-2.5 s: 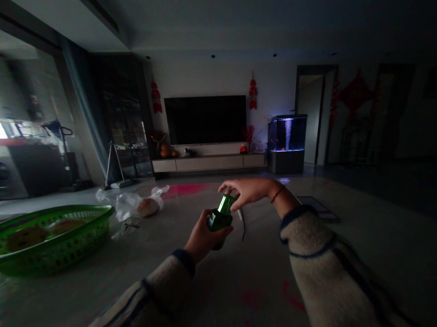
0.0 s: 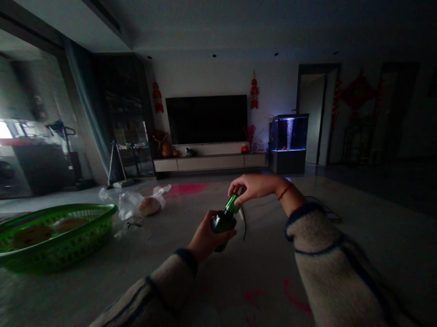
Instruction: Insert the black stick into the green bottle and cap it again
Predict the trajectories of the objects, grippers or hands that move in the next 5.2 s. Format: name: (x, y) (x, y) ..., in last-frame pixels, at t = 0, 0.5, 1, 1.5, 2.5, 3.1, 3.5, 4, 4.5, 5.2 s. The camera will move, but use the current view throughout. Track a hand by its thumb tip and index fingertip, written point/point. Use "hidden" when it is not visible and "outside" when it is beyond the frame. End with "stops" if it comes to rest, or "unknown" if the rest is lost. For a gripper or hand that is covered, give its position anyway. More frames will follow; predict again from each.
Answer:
shiny green bottle cap: (233, 203) (236, 203) (239, 204) (242, 206) (257, 213) (241, 175) (243, 188) (259, 202) (265, 207) (265, 210)
right hand: (236, 207)/(229, 199) (238, 207)/(232, 199) (240, 207)/(235, 201) (243, 209)/(238, 203) (254, 217)/(254, 212) (244, 175)/(246, 173) (246, 193)/(241, 183) (260, 209)/(259, 204) (266, 215)/(268, 212) (233, 209)/(226, 203)

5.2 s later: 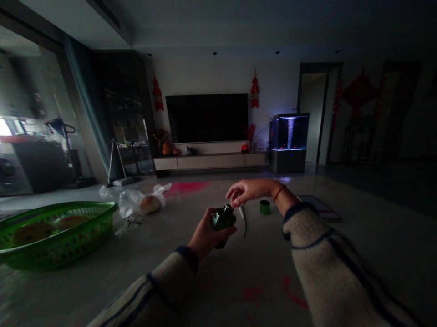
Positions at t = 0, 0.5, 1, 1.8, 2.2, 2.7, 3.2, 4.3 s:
dark green glass bottle: (222, 225) (222, 225) (223, 224) (228, 220) (236, 212) (230, 213) (230, 212) (221, 209)
left hand: (235, 228)/(223, 214) (235, 227)/(223, 213) (236, 227)/(224, 213) (229, 220)/(218, 204) (223, 218)/(215, 208) (221, 218)/(214, 211) (222, 219)/(216, 213) (214, 218)/(210, 215)
right hand: (233, 208)/(226, 202) (230, 216)/(222, 209) (229, 215)/(223, 209) (231, 209)/(227, 204) (232, 203)/(232, 198) (225, 202)/(227, 199) (233, 218)/(227, 203) (242, 213)/(243, 212)

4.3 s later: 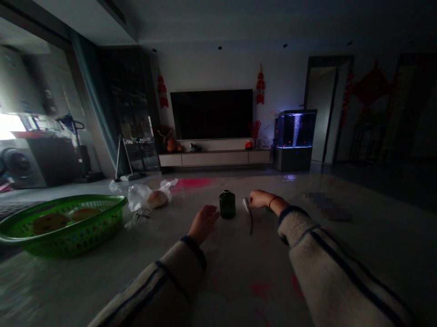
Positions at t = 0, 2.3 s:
short white stick: (246, 204) (229, 186)
right hand: (248, 209)/(249, 208) (230, 183)/(228, 184)

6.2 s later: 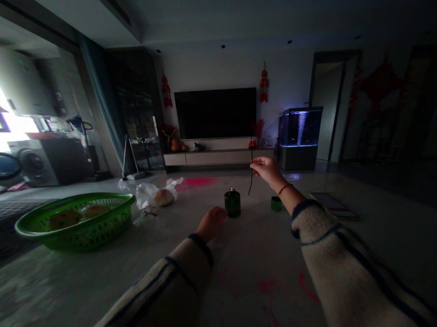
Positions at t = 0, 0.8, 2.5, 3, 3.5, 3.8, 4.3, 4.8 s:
dark green glass bottle: (233, 203) (233, 203) (233, 203) (233, 203) (232, 203) (232, 202) (230, 198) (231, 192)
thin black stick: (252, 170) (247, 159) (240, 175) (239, 177) (238, 183) (238, 182) (234, 181) (235, 176)
right hand: (251, 166)/(250, 163) (242, 164)/(247, 164) (237, 184)/(237, 185) (236, 188)/(236, 188) (229, 215)/(228, 201) (228, 215)/(229, 202) (226, 210)/(229, 200) (227, 204)/(230, 197)

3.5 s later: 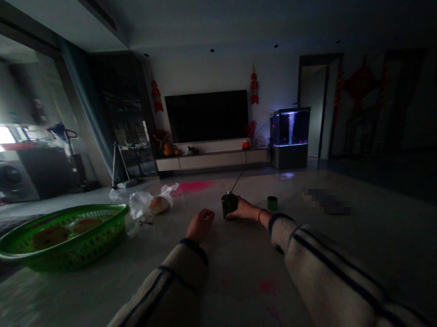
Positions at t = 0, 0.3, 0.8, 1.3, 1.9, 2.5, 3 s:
dark green glass bottle: (229, 206) (230, 206) (227, 202) (228, 195) (231, 190) stops
left hand: (212, 214)/(214, 216) (209, 220)/(208, 216) (211, 224)/(210, 220) stops
right hand: (227, 219)/(225, 204) (226, 219)/(226, 205) (224, 214)/(226, 203) (224, 207)/(227, 200) (228, 200)/(232, 194) (228, 198)/(237, 190) (228, 195)/(239, 187)

